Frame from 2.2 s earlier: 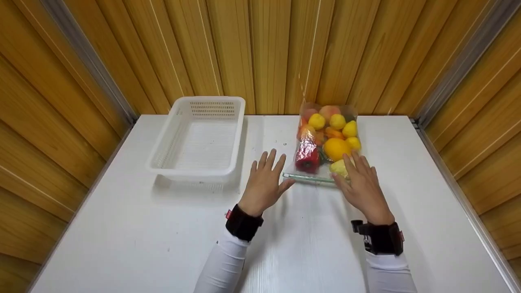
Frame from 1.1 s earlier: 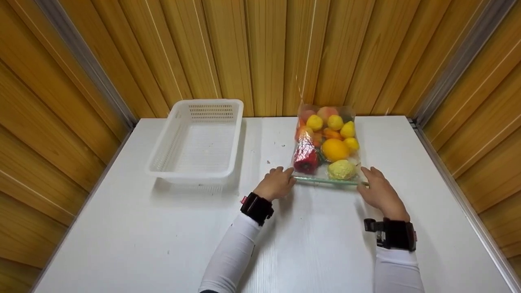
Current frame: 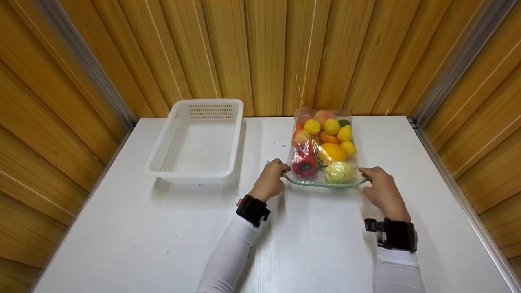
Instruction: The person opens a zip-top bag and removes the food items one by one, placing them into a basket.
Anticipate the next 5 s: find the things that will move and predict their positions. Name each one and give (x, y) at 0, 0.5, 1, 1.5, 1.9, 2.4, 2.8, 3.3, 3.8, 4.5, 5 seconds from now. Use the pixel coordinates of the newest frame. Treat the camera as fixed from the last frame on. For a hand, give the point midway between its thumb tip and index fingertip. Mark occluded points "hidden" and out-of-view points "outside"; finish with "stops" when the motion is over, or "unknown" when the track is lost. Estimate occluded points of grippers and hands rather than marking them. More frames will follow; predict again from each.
clear zip-top bag of produce: (323, 148) (319, 150) (317, 149) (312, 155) (310, 160) stops
yellow-green pear: (339, 173) (334, 170) (334, 156) (333, 164) (330, 177) hidden hidden hidden hidden (346, 195) (345, 195)
red bell pepper: (304, 165) (298, 164) (294, 156) (293, 163) (293, 172) (296, 181) (299, 177) (299, 177) (299, 181) hidden hidden
left hand: (288, 179) (287, 173) (284, 161) (286, 167) (294, 171) (298, 173) (300, 176) (296, 176) (297, 177) (301, 181) (301, 182)
right hand: (368, 182) (362, 177) (374, 165) (374, 165) (359, 167) (310, 189) (316, 178) (318, 177) (318, 179) (302, 179) (301, 179)

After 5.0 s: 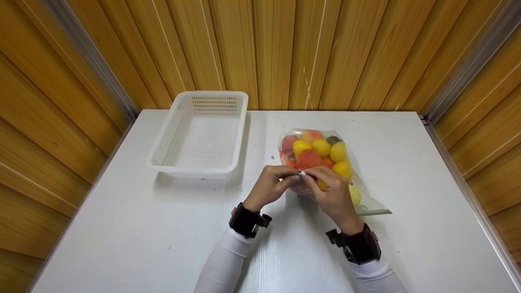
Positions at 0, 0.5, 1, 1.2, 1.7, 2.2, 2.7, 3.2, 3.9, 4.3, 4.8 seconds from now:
left hand: (307, 180) (307, 181) (307, 181) (306, 180) (302, 175) (300, 173) (297, 171) (297, 169) (293, 167) (291, 165) (289, 164)
right hand: (307, 177) (308, 178) (309, 178) (310, 178) (312, 178) (312, 178) (313, 179) (314, 179) stops

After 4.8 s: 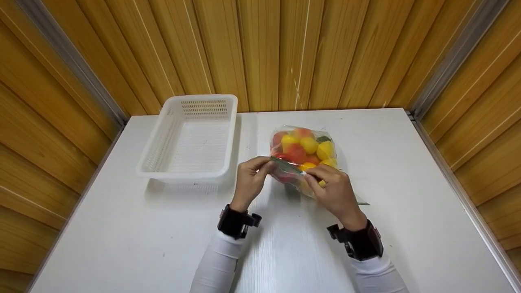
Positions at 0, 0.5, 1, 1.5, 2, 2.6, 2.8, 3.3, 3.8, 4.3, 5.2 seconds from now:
yellow-green pear: hidden hidden hidden (319, 186) (319, 185) (320, 181) (320, 180) (321, 179) (322, 178) stops
red bell pepper: (284, 173) (283, 172) (282, 170) (281, 169) (279, 167) (276, 165) stops
left hand: (280, 165) (279, 163) (277, 162) (274, 160) (271, 160) (268, 157) (267, 157) stops
right hand: (309, 179) (311, 179) (315, 179) (319, 178) (323, 178) (329, 177) (332, 176) (335, 176) (338, 176) (343, 175) (351, 175)

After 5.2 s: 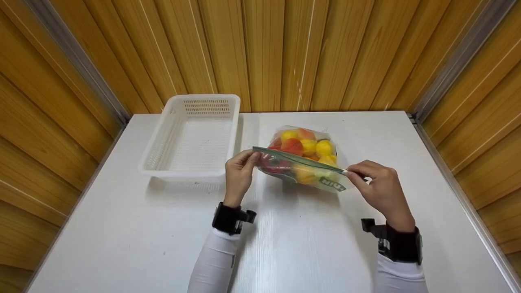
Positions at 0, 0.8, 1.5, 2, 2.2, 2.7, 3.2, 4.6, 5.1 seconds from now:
yellow-green pear: (325, 176) (325, 174) (322, 169) (317, 180) (316, 182) (322, 168) (313, 175) (309, 178) (307, 179)
red bell pepper: (273, 162) (271, 161) (273, 163) (271, 163) (271, 163) (271, 161) (276, 166) (263, 174) (263, 174)
left hand: (264, 155) (261, 154) (264, 156) (262, 154) (261, 153) (260, 153) (262, 156) (308, 184) (308, 184)
right hand: (351, 176) (360, 175) (354, 173) (331, 181) (329, 183) (336, 171) (324, 175) (319, 181) (319, 184)

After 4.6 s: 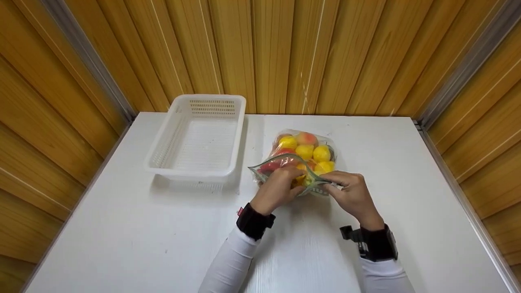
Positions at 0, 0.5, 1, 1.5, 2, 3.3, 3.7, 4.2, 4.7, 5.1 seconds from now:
yellow-green pear: (313, 181) (311, 182) (310, 183) (309, 183) (306, 178) (282, 166) (254, 141) (228, 140) (220, 152) (220, 159)
left hand: (311, 187) (312, 187) (319, 189) (313, 187) (310, 184) (279, 166) (251, 145) (229, 143) (223, 154) (224, 160)

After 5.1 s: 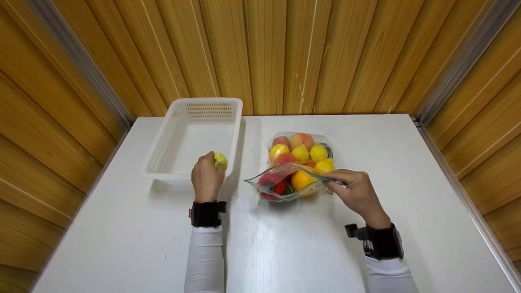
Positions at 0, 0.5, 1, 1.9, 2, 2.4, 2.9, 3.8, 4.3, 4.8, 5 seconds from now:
red bell pepper: (274, 186) (274, 186) (274, 186) (285, 183) (286, 183) (289, 183) (285, 187) (294, 191) (295, 184) (272, 167) (254, 160)
left hand: (222, 164) (230, 157) (290, 175) (296, 184) (293, 183) (283, 187) (279, 186) (297, 191) (291, 186) (268, 168) (253, 161)

